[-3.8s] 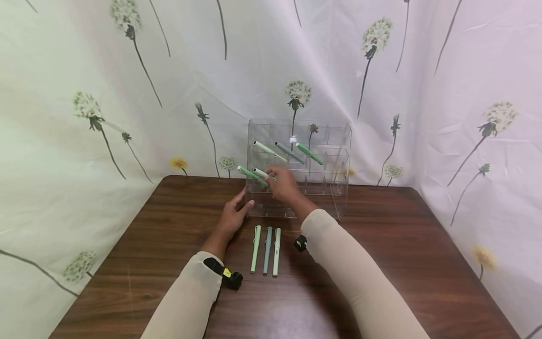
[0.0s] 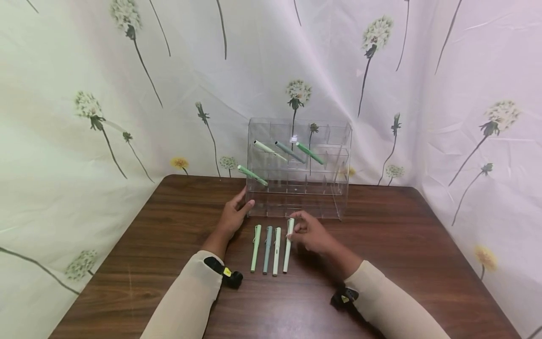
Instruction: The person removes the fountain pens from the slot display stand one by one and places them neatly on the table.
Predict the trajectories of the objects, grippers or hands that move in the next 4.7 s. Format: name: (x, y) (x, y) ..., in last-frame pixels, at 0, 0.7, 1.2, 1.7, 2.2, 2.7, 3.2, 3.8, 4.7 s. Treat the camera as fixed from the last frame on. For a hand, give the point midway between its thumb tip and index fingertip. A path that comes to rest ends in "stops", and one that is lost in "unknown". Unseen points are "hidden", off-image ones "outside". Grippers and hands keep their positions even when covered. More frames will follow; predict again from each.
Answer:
right hand: (278, 226) (276, 232) (275, 234) (274, 235) (275, 232) (276, 224) (275, 215) (267, 192) (246, 174)

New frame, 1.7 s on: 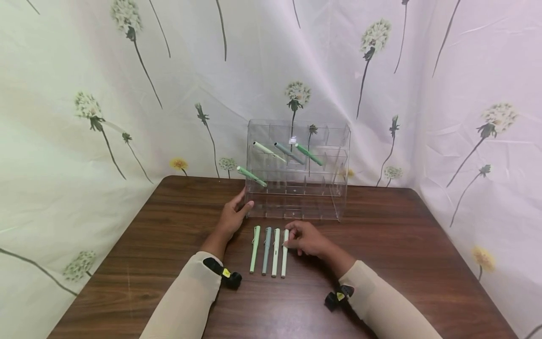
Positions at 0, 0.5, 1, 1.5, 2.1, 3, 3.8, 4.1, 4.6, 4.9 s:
light green fountain pen: (252, 176) (252, 176) (252, 176) (252, 176) (252, 176) (252, 176) (251, 176) (252, 176) (254, 167) (255, 161)
right hand: (273, 236) (274, 233) (275, 224) (274, 216) (266, 193) (245, 175) (237, 176) (237, 175) (238, 167) (239, 160)

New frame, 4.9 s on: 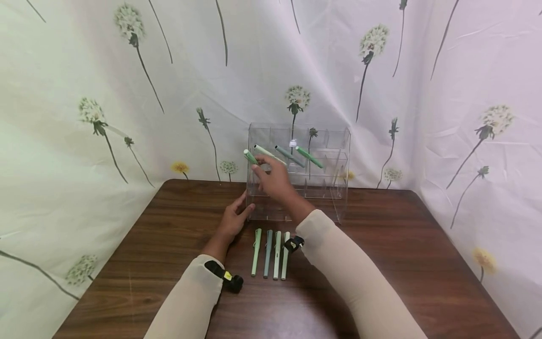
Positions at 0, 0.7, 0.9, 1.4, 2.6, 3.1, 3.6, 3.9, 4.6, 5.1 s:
light green fountain pen: (256, 164) (264, 181) (268, 193) (276, 215) (297, 241) (300, 245) (298, 249) (297, 252) stops
right hand: (241, 163) (249, 179) (252, 179) (256, 196) (283, 225) (286, 228) (284, 234) (283, 236) stops

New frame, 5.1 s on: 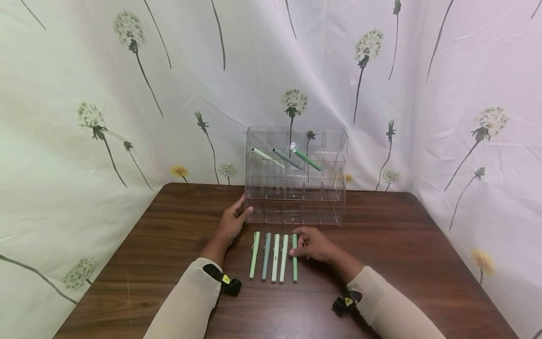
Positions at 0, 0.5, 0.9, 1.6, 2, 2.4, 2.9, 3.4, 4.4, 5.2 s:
dark green fountain pen: (307, 160) (307, 160) (307, 160) (307, 160) (307, 160) (307, 160) (307, 160) (307, 159) (307, 159) (317, 151)
right hand: (280, 242) (281, 239) (285, 234) (290, 222) (293, 205) (302, 180) (302, 158) (297, 156) (293, 159) (303, 148)

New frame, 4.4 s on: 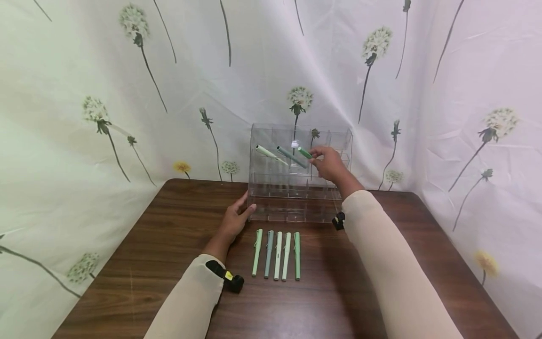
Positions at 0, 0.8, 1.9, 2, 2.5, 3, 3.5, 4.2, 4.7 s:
dark green fountain pen: (311, 157) (321, 149) (326, 159) (326, 163) (326, 186) (324, 204) (320, 223) (315, 241) (311, 248)
right hand: (297, 157) (308, 147) (313, 158) (314, 162) (316, 168) (312, 186) (307, 207) (302, 225) (298, 233)

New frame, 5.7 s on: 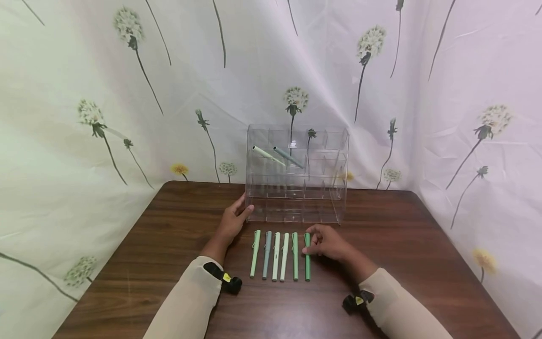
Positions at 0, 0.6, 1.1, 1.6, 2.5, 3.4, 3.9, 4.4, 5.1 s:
right hand: (294, 241) (293, 241) (294, 239) (296, 237) (301, 225) (299, 192) (293, 170) (287, 154) (278, 154)

